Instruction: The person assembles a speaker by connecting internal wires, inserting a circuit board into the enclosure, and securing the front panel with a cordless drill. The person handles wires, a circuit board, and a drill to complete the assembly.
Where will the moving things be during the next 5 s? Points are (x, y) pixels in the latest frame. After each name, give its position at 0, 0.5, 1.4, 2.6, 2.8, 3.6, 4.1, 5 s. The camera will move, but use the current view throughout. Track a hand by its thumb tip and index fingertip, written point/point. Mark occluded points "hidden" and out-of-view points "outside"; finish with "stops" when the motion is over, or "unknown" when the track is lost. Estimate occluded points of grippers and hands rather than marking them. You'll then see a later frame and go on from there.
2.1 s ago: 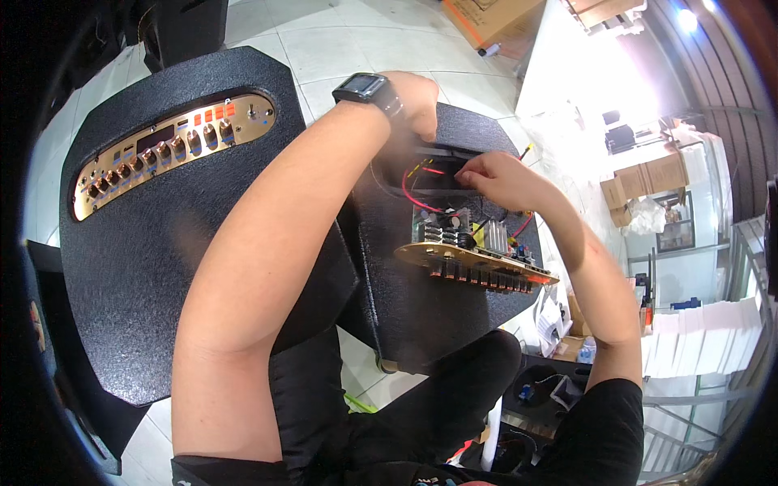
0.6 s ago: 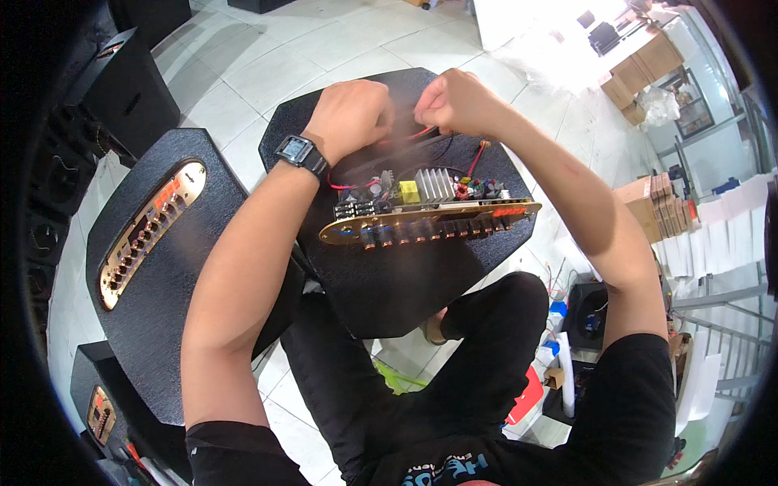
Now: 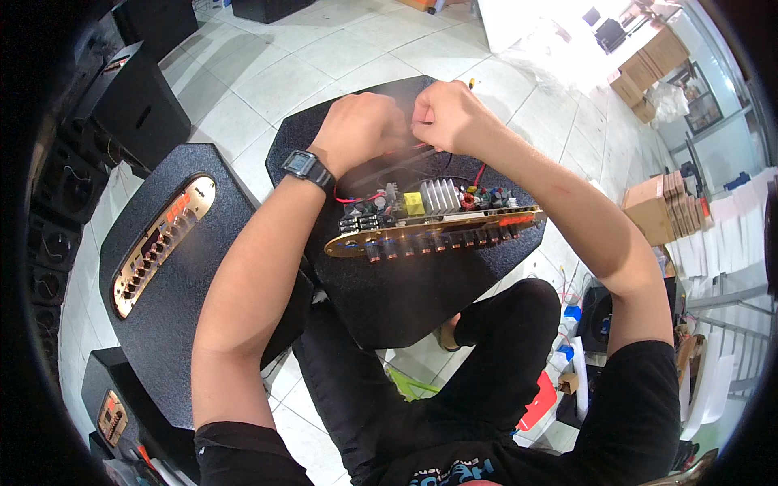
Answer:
red cable with yellow plug: (425, 143) (468, 92) (439, 134) stops
thin black wire: (447, 160) (432, 164) (422, 158) (388, 182) (387, 185) hidden hidden hidden
left hand: (400, 142)/(388, 130) (395, 144)/(391, 136) (385, 155)/(397, 144) (381, 141)/(389, 139) (378, 147)/(382, 145) (366, 108)/(372, 96) (367, 107)/(376, 87) (371, 107)/(377, 97)
right hand: (415, 131)/(424, 129) (400, 139)/(411, 145) (487, 209)/(497, 176) (507, 212)/(502, 193) (507, 216)/(502, 194) (407, 146)/(437, 148) (403, 152)/(408, 147) (389, 152)/(392, 155)

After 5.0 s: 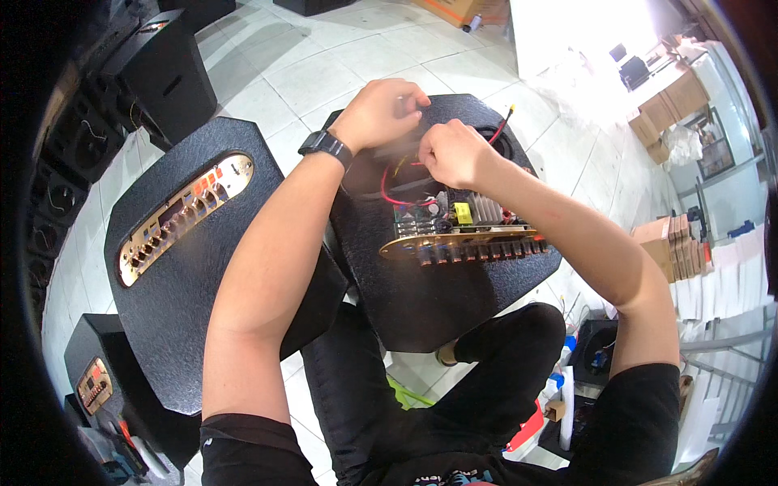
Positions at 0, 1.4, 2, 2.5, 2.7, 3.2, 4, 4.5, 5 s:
yellow wire with blue connector: hidden (462, 147) (472, 141) (390, 118) (381, 120) (382, 132) (439, 120) (407, 137) (417, 149)
yellow wire with blue connector: hidden hidden hidden hidden hidden (385, 168) (458, 139) (476, 139) (438, 164)
left hand: (415, 116)/(422, 107) (436, 139)/(426, 144) (427, 136)/(434, 129) (408, 119)/(411, 120) (402, 113)/(410, 117) (417, 110)/(423, 116) (460, 111)/(453, 109) (393, 122)/(399, 107) (411, 154)/(418, 134)
right hand: (425, 162)/(427, 165) (461, 140)/(458, 140) (473, 128)/(467, 135) (424, 175)/(434, 157) (407, 173)/(415, 152) (398, 182)/(402, 158) (467, 134)/(460, 132) (486, 129)/(475, 122) (432, 165)/(410, 137)

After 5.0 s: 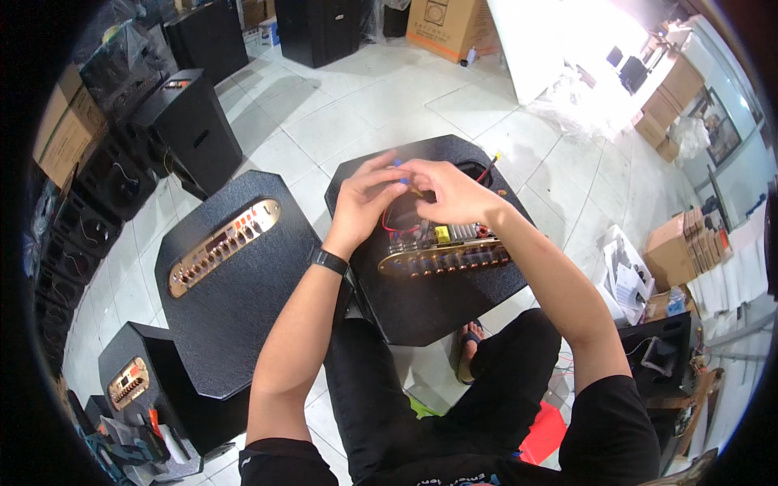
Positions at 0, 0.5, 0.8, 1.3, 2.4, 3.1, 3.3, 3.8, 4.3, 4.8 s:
orange glue tube: (154, 420) (154, 420) (154, 420) (154, 420) (155, 409) (341, 175) (380, 170) (385, 178) stops
yellow wire with blue connector: (406, 185) (398, 176) (392, 197) (408, 206) hidden hidden hidden hidden hidden hidden
yellow wire with blue connector: (423, 194) (423, 181) (466, 173) (471, 185) (405, 171) (399, 175) (404, 169) (418, 177) (424, 188) (424, 189)
left hand: (401, 189)/(406, 173) (400, 177)/(394, 161) (385, 200)/(387, 190) (398, 214)/(398, 203) (156, 413)/(144, 411) (342, 185)/(348, 183) (376, 172)/(384, 177) (392, 175)/(399, 185) (397, 176)/(404, 181) (399, 178)/(406, 180)
right hand: (418, 196)/(399, 176) (431, 171)/(423, 159) (496, 167)/(491, 165) (489, 174)/(493, 176) (401, 173)/(404, 168) (398, 179)/(403, 174) (402, 176)/(408, 173) (413, 177)/(419, 175) stops

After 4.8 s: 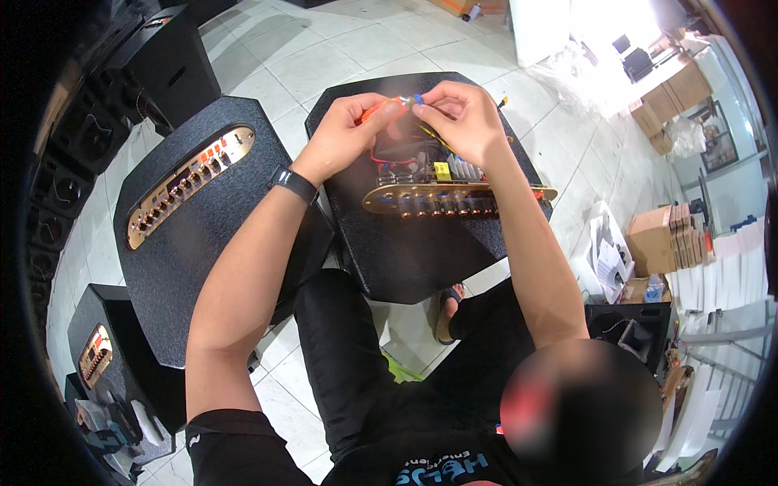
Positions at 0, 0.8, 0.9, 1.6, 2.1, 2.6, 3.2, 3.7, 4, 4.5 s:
orange glue tube: (379, 111) (380, 109) (380, 108) (380, 110) (380, 110) (380, 106) (366, 83) (79, 317) (118, 379) (109, 383)
yellow wire with blue connector: (425, 125) (432, 109) (435, 109) (426, 119) (425, 119) (434, 108) (444, 107) (438, 117) (404, 101) (393, 132)
left hand: (400, 108)/(406, 113) (399, 108)/(402, 111) (401, 107)/(402, 111) (402, 105)/(407, 110) (402, 107)/(407, 107) (399, 103)/(399, 113) (378, 81)/(385, 82) (104, 281)/(100, 263) (115, 378)/(109, 369) (106, 359)/(96, 353)
right hand: (416, 112)/(424, 109) (428, 101)/(433, 101) (430, 101)/(435, 101) (418, 111)/(427, 108) (422, 114)/(429, 109) (431, 102)/(433, 100) (437, 103)/(439, 101) (435, 99)/(430, 95) (418, 88)/(401, 92) (391, 124)/(387, 116)

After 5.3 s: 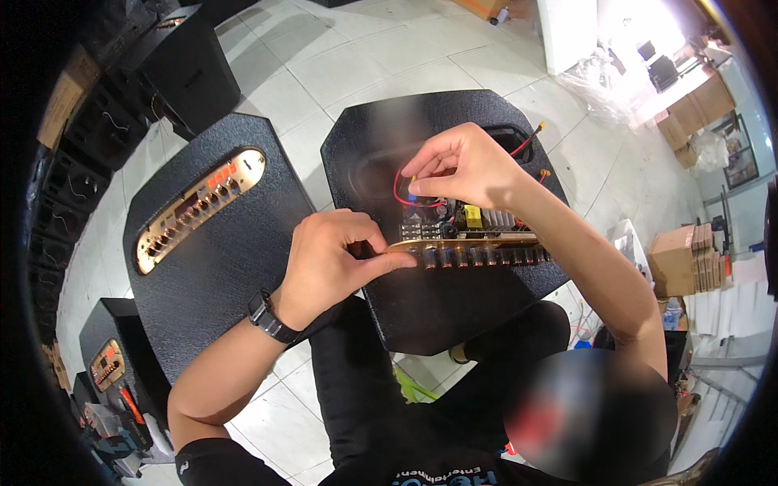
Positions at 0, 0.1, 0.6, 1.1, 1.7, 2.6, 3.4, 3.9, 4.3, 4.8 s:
amplifier circuit board with gold knob panel: (474, 239) (474, 240) (472, 240) (476, 242) (478, 242) (483, 221) (479, 229) stops
orange glue tube: (130, 403) (130, 403) (130, 403) (130, 403) (130, 403) (125, 372) (369, 68) (411, 107) (418, 107) (418, 109)
yellow wire with blue connector: (478, 181) (478, 181) (478, 181) (478, 181) (478, 181) (478, 181) (478, 181) (467, 175) (457, 167) (469, 120)
yellow wire with blue connector: (416, 185) (417, 189) (421, 177) hidden hidden hidden (421, 167) stops
left hand: (406, 264)/(373, 254) (408, 263)/(372, 254) (412, 262)/(373, 253) (414, 264)/(374, 257) (418, 264)/(375, 257) (124, 363)/(126, 370) (351, 82)/(358, 82) (400, 111)/(402, 108) (409, 112)/(409, 103) (413, 112)/(412, 101)
right hand: (416, 191)/(408, 178) (419, 191)/(411, 178) (422, 199)/(415, 190) (420, 204)/(413, 198) (424, 205)/(419, 197) (588, 211)/(584, 192) (518, 145)/(506, 132) (461, 171)/(454, 166) (447, 159)/(433, 160) (456, 116)/(444, 121)

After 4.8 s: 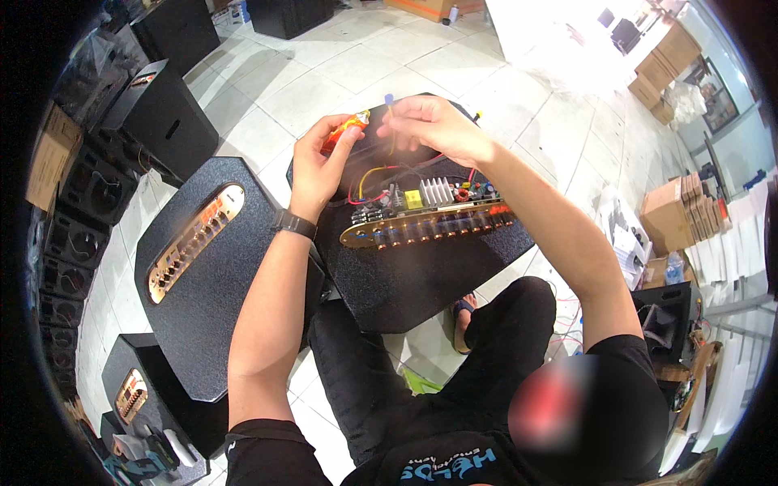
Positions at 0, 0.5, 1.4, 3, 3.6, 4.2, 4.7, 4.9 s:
orange glue tube: (348, 128) (348, 132) (352, 141) (361, 143) stops
yellow wire with blue connector: (393, 125) (405, 133) (399, 143) (400, 148) stops
left hand: (355, 129)/(354, 120) (358, 133)/(356, 124) (370, 141)/(366, 135) (376, 147)/(372, 138) stops
right hand: (389, 124)/(382, 130) (404, 121)/(401, 126) (397, 134)/(405, 135) (402, 139)/(406, 138) (404, 138)/(408, 137) (407, 134)/(414, 137) stops

